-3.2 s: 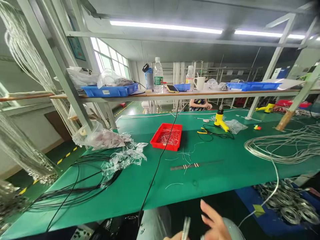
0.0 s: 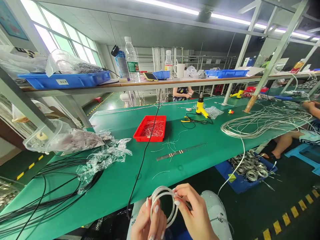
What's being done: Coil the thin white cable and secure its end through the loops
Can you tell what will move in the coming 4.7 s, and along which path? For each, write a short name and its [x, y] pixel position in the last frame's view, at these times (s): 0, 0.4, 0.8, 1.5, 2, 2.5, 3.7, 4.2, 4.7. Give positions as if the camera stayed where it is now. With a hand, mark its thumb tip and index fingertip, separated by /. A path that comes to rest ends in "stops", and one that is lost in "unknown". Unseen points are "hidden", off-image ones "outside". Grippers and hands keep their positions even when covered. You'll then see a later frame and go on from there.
thin white cable: [164, 205] [169, 202] [138, 193] [171, 210] [137, 196] [168, 208] [149, 194] [185, 197] [189, 205]
left hand: [153, 200]/[158, 215] [160, 202]/[169, 215] [131, 192]/[134, 192] [163, 207]/[172, 215] [130, 195]/[135, 193] [172, 215]/[179, 219] [150, 190]/[155, 191] [187, 192]/[192, 195] [186, 191]/[192, 198]
right hand: [178, 198]/[176, 201] [180, 190]/[179, 196] [180, 196]/[182, 199] [171, 194]/[174, 196] [184, 191]/[183, 192] [167, 228]/[174, 207] [198, 189]/[197, 192] [190, 182]/[191, 183] [192, 182]/[192, 189]

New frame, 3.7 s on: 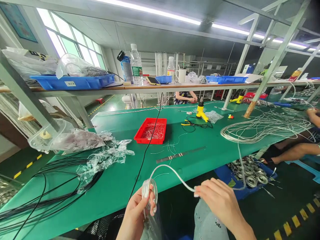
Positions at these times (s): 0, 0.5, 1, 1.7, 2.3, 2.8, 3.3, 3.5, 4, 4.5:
thin white cable: [150, 193] [184, 198] [188, 206] [137, 187] [179, 210] [175, 203] [170, 201] [171, 200] [173, 198] [157, 197]
left hand: [151, 190]/[155, 191] [186, 193]/[191, 196] [186, 191]/[191, 198] [142, 185]/[145, 186] [176, 199]/[181, 203] [170, 191]/[176, 199] [177, 192]/[181, 207] [176, 192]/[181, 202] [180, 193]/[184, 202] [150, 186]/[154, 190]
right hand: [197, 191]/[197, 194] [189, 184]/[191, 185] [192, 184]/[191, 191] [187, 202]/[191, 207] [181, 186]/[185, 191] [186, 185]/[185, 185] [177, 221]/[168, 189] [177, 224]/[172, 185] [177, 219]/[175, 180] [184, 185]/[181, 171]

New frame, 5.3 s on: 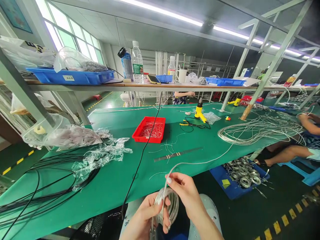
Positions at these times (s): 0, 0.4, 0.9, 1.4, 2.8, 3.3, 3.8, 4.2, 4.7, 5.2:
thin white cable: [166, 205] [172, 214] [171, 216] [142, 194] [163, 191] [170, 199] [156, 193] [155, 185] [169, 197] [169, 199]
left hand: [164, 199]/[169, 207] [164, 200]/[166, 209] [165, 198]/[170, 205] [136, 188]/[138, 190] [169, 185]/[169, 196] [170, 186]/[170, 199] [151, 184]/[153, 188] [162, 180]/[161, 192] [172, 186]/[173, 197] [171, 193]/[171, 201]
right hand: [167, 178]/[164, 178] [169, 182]/[167, 187] [170, 184]/[168, 189] [189, 167]/[184, 166] [172, 203]/[174, 199] [169, 193]/[169, 187] [188, 171]/[189, 171] [170, 199]/[175, 202] [172, 186]/[170, 187] [170, 186]/[169, 182]

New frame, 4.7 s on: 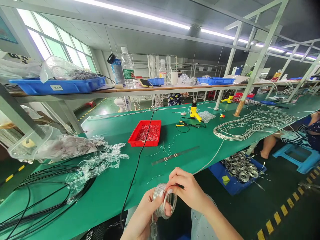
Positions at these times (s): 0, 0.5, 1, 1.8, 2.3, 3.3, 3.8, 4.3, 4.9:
thin white cable: [165, 200] [165, 202] [139, 190] [160, 194] [148, 193] [158, 193] [160, 167] [156, 189] [160, 200]
left hand: [166, 189]/[169, 200] [166, 196]/[166, 205] [149, 186]/[148, 186] [165, 193]/[169, 191] [143, 190]/[145, 184] [166, 192]/[169, 188] unknown
right hand: [167, 189]/[165, 190] [165, 189]/[164, 185] [167, 197]/[166, 192] [164, 185]/[169, 182] [175, 171]/[175, 167] [164, 182]/[168, 183] [165, 173]/[170, 168] [176, 193]/[173, 189] [171, 210]/[164, 205]

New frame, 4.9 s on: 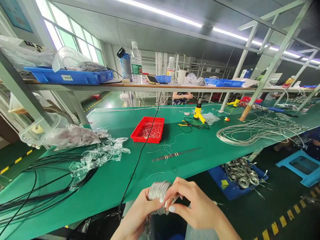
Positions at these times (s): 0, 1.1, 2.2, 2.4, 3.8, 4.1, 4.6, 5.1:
thin white cable: [161, 197] [143, 186] [168, 188] [167, 188] [129, 191] [150, 192] [160, 199] [160, 194]
thin white twist tie: hidden hidden hidden hidden [164, 156] [161, 163] [171, 168] [171, 172]
left hand: [168, 197]/[168, 200] [140, 185]/[139, 181] [176, 187]/[177, 183] [175, 189]/[174, 179] [133, 191]/[133, 188] [159, 194]/[157, 185] [171, 203]/[171, 191] [172, 198]/[170, 186]
right hand: [171, 208]/[165, 203] [180, 173]/[181, 175] [177, 164]/[175, 162] [174, 167]/[171, 166] [166, 157]/[165, 162] [160, 167]/[155, 174] [170, 170]/[166, 177] [171, 172]/[165, 175]

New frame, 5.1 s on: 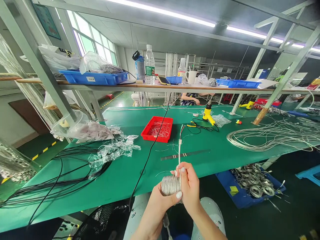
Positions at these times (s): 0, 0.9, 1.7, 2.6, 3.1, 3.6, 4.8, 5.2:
thin white cable: [171, 187] [166, 186] [178, 193] [182, 195] [191, 205] [191, 201] [183, 191] [184, 187]
thin white twist tie: [182, 168] [195, 161] [191, 192] hidden hidden hidden hidden hidden
left hand: [184, 191]/[180, 181] [164, 183]/[163, 182] [192, 210]/[189, 198] [191, 206]/[188, 200] [199, 225]/[189, 225] [192, 209]/[193, 211] unknown
right hand: [182, 169]/[176, 171] [197, 169]/[190, 167] [194, 197]/[193, 210] [204, 214]/[193, 191] [186, 230]/[178, 194] [187, 198]/[185, 191] [192, 183]/[189, 186] [195, 182]/[191, 184]

